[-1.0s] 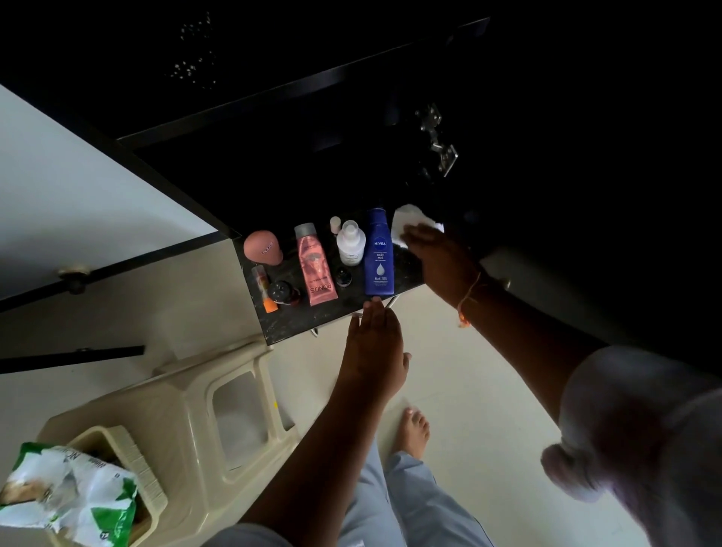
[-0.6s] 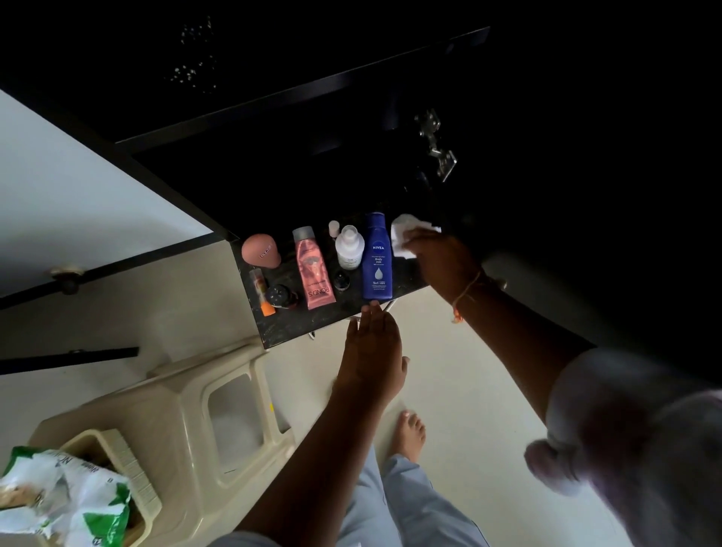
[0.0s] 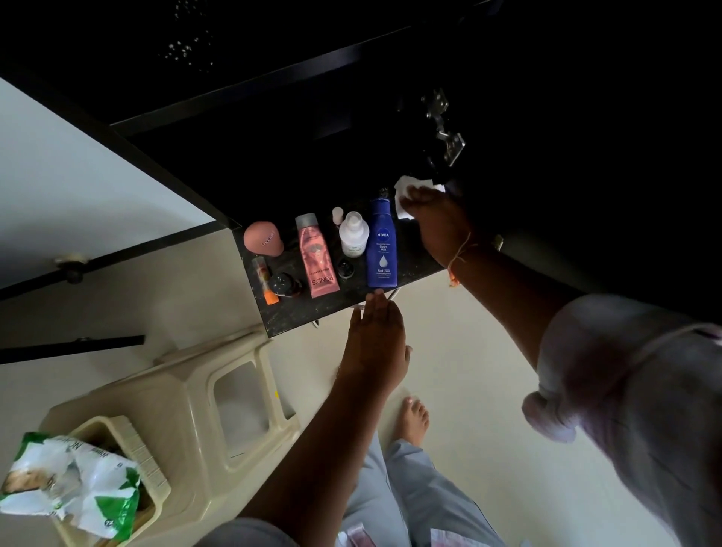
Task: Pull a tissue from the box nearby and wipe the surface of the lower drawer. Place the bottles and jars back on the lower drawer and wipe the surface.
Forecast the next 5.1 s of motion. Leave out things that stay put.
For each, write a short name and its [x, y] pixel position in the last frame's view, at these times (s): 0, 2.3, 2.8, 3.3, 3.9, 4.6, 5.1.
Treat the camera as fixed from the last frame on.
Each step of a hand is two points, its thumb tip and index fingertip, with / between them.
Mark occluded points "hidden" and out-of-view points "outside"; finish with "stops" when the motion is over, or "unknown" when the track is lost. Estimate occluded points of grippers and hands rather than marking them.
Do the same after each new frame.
white tissue: [411, 192] hidden [412, 266] [411, 350] [248, 448] [77, 507] [99, 495]
left hand: [408, 342]/[387, 296] [406, 340]/[385, 295] [406, 342]/[387, 300] [413, 379]/[383, 353] [249, 482]/[225, 461] [88, 527]/[76, 523] [74, 536]/[71, 517]

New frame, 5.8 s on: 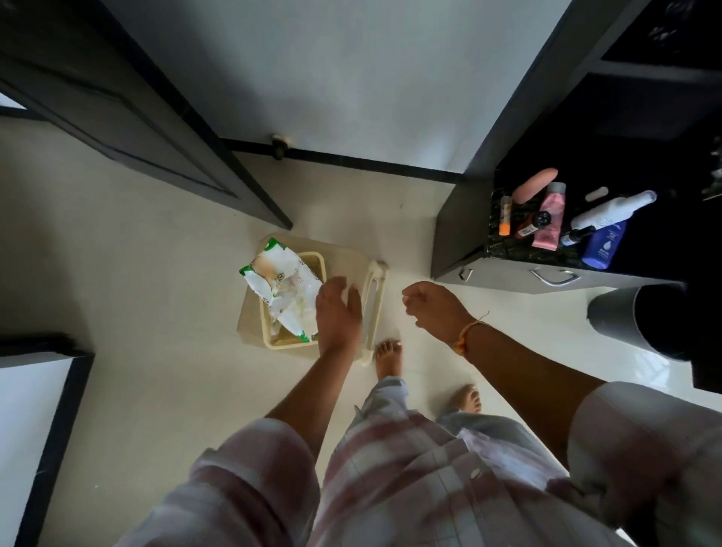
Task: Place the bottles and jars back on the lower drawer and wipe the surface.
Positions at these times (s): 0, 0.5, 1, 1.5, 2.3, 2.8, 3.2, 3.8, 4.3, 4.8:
blue Nivea lotion bottle: [605, 242] [605, 242] [605, 242] [609, 234] [657, 242] [673, 243] [677, 240] [679, 238] [697, 235] [697, 235]
white bottle: [611, 211] [611, 211] [611, 211] [611, 211] [611, 211] [611, 211] [611, 211] [611, 211] [611, 211] [634, 213]
left hand: [349, 288]/[343, 283] [556, 284]/[553, 294] [620, 276]/[618, 257] [605, 269]/[602, 257] [653, 281]/[654, 268] [664, 281]/[659, 263] [678, 274]/[657, 252] [677, 277]/[656, 251] [605, 253]/[597, 243] [586, 240]/[578, 226]
right hand: [404, 299]/[399, 299] [562, 296]/[557, 302] [639, 281]/[628, 279] [616, 246]/[610, 257] [649, 259]/[644, 268] [667, 268]/[675, 272] [680, 268]/[671, 272] [683, 267]/[670, 271] [632, 237]/[654, 221] [638, 209]/[654, 199]

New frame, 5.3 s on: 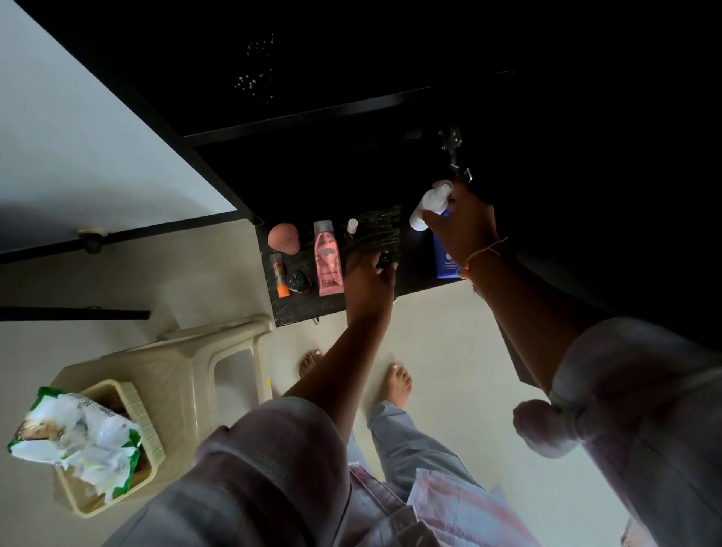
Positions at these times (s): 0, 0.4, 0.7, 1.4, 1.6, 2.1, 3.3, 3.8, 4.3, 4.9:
small black bottle: [385, 259] [423, 248] [428, 247] [434, 240] stops
small bottle with pale pink cap: [352, 227] [352, 227] [352, 227] [350, 221] [347, 220] [364, 205] [410, 208] stops
pink tube with grey cap: [327, 259] [327, 259] [327, 259] [342, 267] [347, 270] [358, 276] [421, 280] [424, 263] [426, 256] [419, 244]
left hand: [391, 265]/[385, 257] [428, 253]/[424, 245] [430, 259]/[426, 239] [348, 227]/[349, 217] [351, 226]/[341, 214] [369, 208]/[366, 196] [405, 221]/[400, 197] [416, 276]/[419, 269] [423, 275]/[431, 260] [384, 276]/[381, 257]
right hand: [420, 214]/[434, 192] [425, 217]/[444, 190] [453, 220]/[454, 201] [335, 271]/[347, 266] [335, 262]/[345, 249] [361, 260]/[368, 282] [428, 294]/[424, 305] [434, 288]/[446, 289] [436, 280]/[447, 280] [403, 281]/[402, 281]

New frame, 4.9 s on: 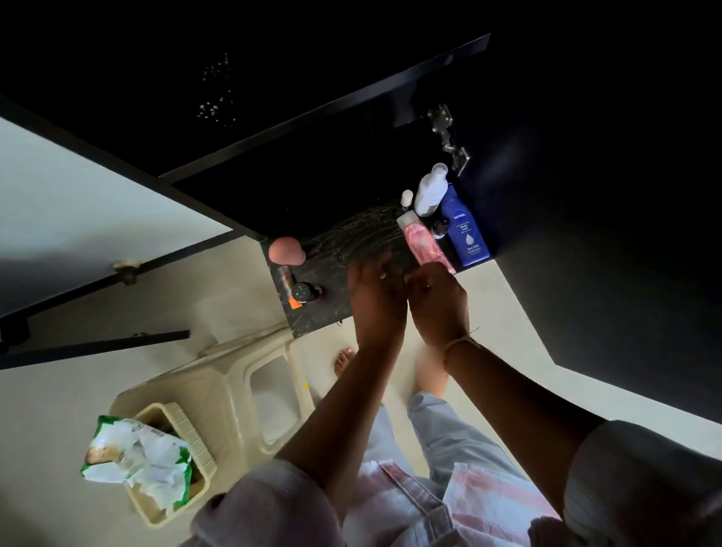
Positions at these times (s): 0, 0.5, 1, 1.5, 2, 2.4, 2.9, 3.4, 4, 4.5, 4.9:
pink egg-shaped sponge: [287, 252] [290, 248] [317, 235] [378, 173] stops
dark red bottle with black cap: [306, 292] [309, 292] [351, 266] [422, 252] [416, 251] [409, 256] [429, 252] [467, 250] [452, 254] [362, 219] [358, 198]
orange lip balm stick: [290, 290] hidden hidden hidden hidden hidden [294, 275] [380, 219] [375, 230] [341, 189] [338, 187]
left hand: [390, 276]/[384, 256] [297, 263]/[283, 228] [312, 247]/[320, 239] [370, 172]/[374, 146] [379, 175]/[364, 144] [308, 257]/[277, 253] [298, 282]/[291, 276] [385, 235]/[382, 230] [380, 245]/[379, 234] [339, 197]/[342, 184] [337, 188]/[338, 182]
right hand: [411, 277]/[411, 277] [303, 313]/[300, 276] [343, 276]/[350, 255] [407, 258]/[422, 239] [407, 256]/[417, 235] [399, 261]/[409, 242] [414, 257]/[432, 236] [460, 255]/[477, 238] [449, 251]/[463, 250] [364, 220]/[370, 232] [353, 214]/[351, 226]

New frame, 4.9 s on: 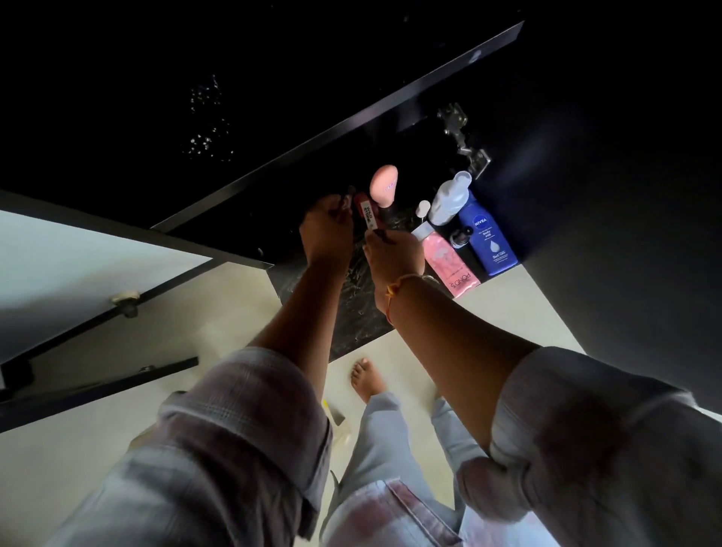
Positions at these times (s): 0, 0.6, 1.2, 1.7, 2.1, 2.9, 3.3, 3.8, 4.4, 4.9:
white tissue: [179, 524] [179, 524] [179, 524] [166, 528] outside [416, 290] [400, 274] [404, 273] [409, 259] [410, 259]
left hand: [343, 205]/[344, 198] [343, 239]/[335, 231] [248, 484]/[244, 478] [170, 526]/[164, 532] [130, 541]/[141, 537] [358, 345]/[328, 305] [383, 288]/[386, 251] [379, 263]/[379, 223] [407, 279]/[403, 262] [403, 281]/[400, 253]
right hand: [365, 232]/[363, 245] [366, 258]/[367, 268] [273, 475]/[277, 452] outside/[200, 517] [161, 534]/[166, 512] [421, 328]/[421, 291] [402, 294]/[406, 272] [417, 293]/[412, 284] [426, 285]/[426, 276] [461, 289]/[452, 269]

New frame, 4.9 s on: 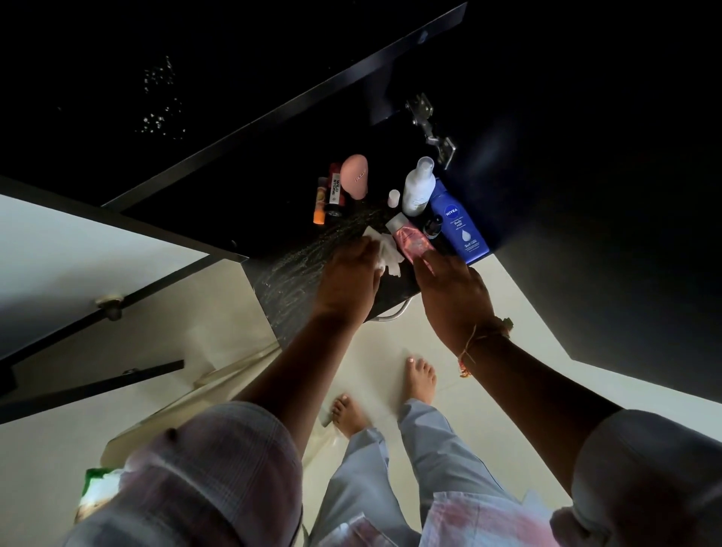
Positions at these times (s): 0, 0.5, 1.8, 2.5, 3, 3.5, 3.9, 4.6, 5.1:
white tissue: [384, 249] [379, 226] [376, 227] [390, 287] [354, 232] [358, 274] [337, 273] [310, 262] [297, 284]
left hand: [377, 271]/[374, 244] [391, 238]/[371, 222] [361, 236]/[372, 229] [380, 303]/[393, 285] [352, 242]/[352, 217] [358, 300]/[357, 274] [353, 292]/[340, 256] [306, 329]/[280, 262] [305, 342]/[280, 266]

